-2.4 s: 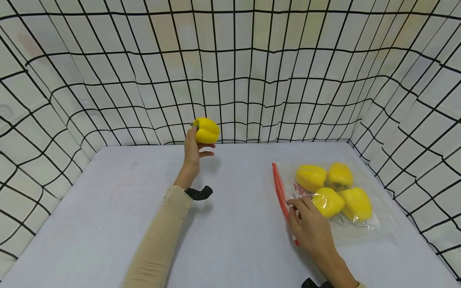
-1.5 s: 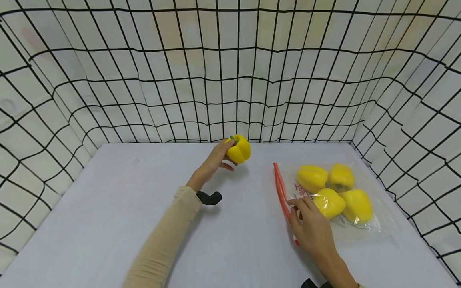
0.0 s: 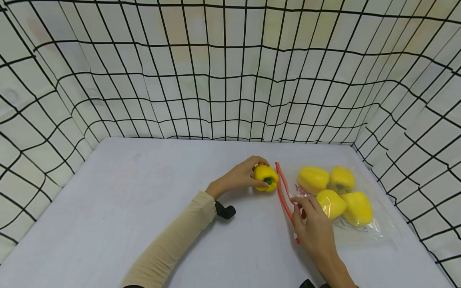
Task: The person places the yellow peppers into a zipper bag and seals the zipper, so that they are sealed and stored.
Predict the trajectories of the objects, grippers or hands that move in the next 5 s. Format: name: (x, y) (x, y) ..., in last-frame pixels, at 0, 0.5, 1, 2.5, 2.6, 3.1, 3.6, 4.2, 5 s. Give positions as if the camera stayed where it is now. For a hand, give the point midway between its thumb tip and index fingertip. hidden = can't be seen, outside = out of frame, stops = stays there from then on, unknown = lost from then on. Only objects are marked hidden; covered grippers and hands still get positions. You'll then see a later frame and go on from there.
yellow bell pepper: (266, 178) (272, 185) (275, 186) (284, 187) (284, 188) (285, 188) (287, 189) (296, 191) (310, 196)
left hand: (259, 176) (265, 182) (267, 182) (275, 185) (275, 185) (270, 185) (272, 185) (277, 188) (281, 202)

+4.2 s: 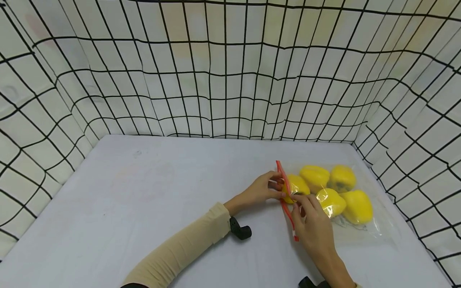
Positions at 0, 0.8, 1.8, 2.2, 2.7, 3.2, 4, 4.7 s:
yellow bell pepper: (296, 189) (310, 195) (318, 199) stops
left hand: (277, 186) (281, 200) (282, 206) (275, 210) (281, 222) (285, 228) (290, 239) (290, 237)
right hand: (283, 202) (283, 201) (283, 203) (283, 202) (284, 202) (283, 201) (284, 200) (297, 211)

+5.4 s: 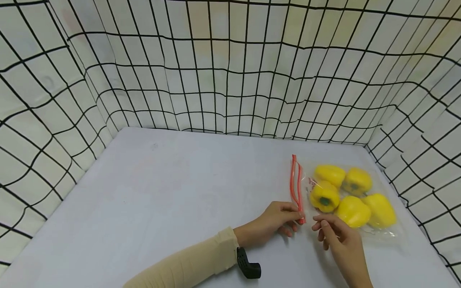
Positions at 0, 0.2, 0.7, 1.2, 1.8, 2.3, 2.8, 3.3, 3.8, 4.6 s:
yellow bell pepper: (325, 196) (324, 195) (319, 196) (318, 198) (318, 199) (318, 201) (318, 200) (318, 200) (318, 200) (314, 200)
clear zipper bag with red seal: (346, 198) (345, 198) (341, 198) (339, 200) (339, 201) (340, 201) (340, 202) (340, 202) (340, 201) (335, 201)
left hand: (294, 216) (292, 212) (290, 213) (288, 214) (288, 219) (289, 220) (289, 221) (287, 224) (287, 221) (283, 210)
right hand: (308, 218) (297, 223) (287, 224) (294, 222) (298, 222) (297, 228) (296, 226) (289, 227) stops

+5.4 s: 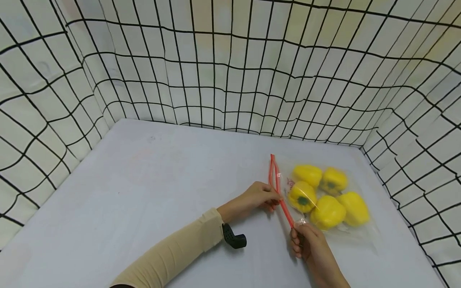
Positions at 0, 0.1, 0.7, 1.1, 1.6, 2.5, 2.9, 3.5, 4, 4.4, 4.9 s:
yellow bell pepper: (303, 197) (302, 196) (296, 194) (294, 193) (291, 193) (288, 192) (287, 192) (283, 197) stops
clear zipper bag with red seal: (323, 198) (323, 197) (317, 194) (314, 193) (311, 193) (309, 194) (307, 195) (303, 201) stops
left hand: (272, 200) (271, 198) (264, 189) (260, 186) (255, 180) (254, 167) (253, 165) (248, 160) (247, 160) (247, 158) (251, 163)
right hand: (283, 226) (283, 226) (283, 227) (283, 228) (283, 229) (263, 229) (261, 230) (257, 239) (256, 241) (252, 241) (251, 236)

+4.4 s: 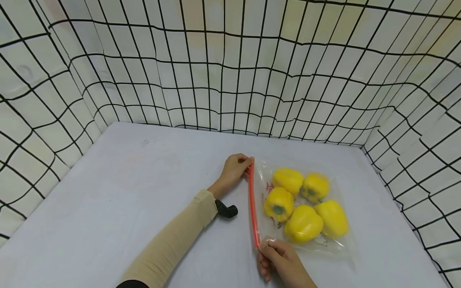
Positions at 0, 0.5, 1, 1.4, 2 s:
yellow bell pepper: (279, 205) (280, 204) (280, 194) stops
clear zipper bag with red seal: (301, 206) (302, 206) (300, 195) stops
right hand: (249, 249) (248, 244) (262, 231) (269, 222) (264, 232)

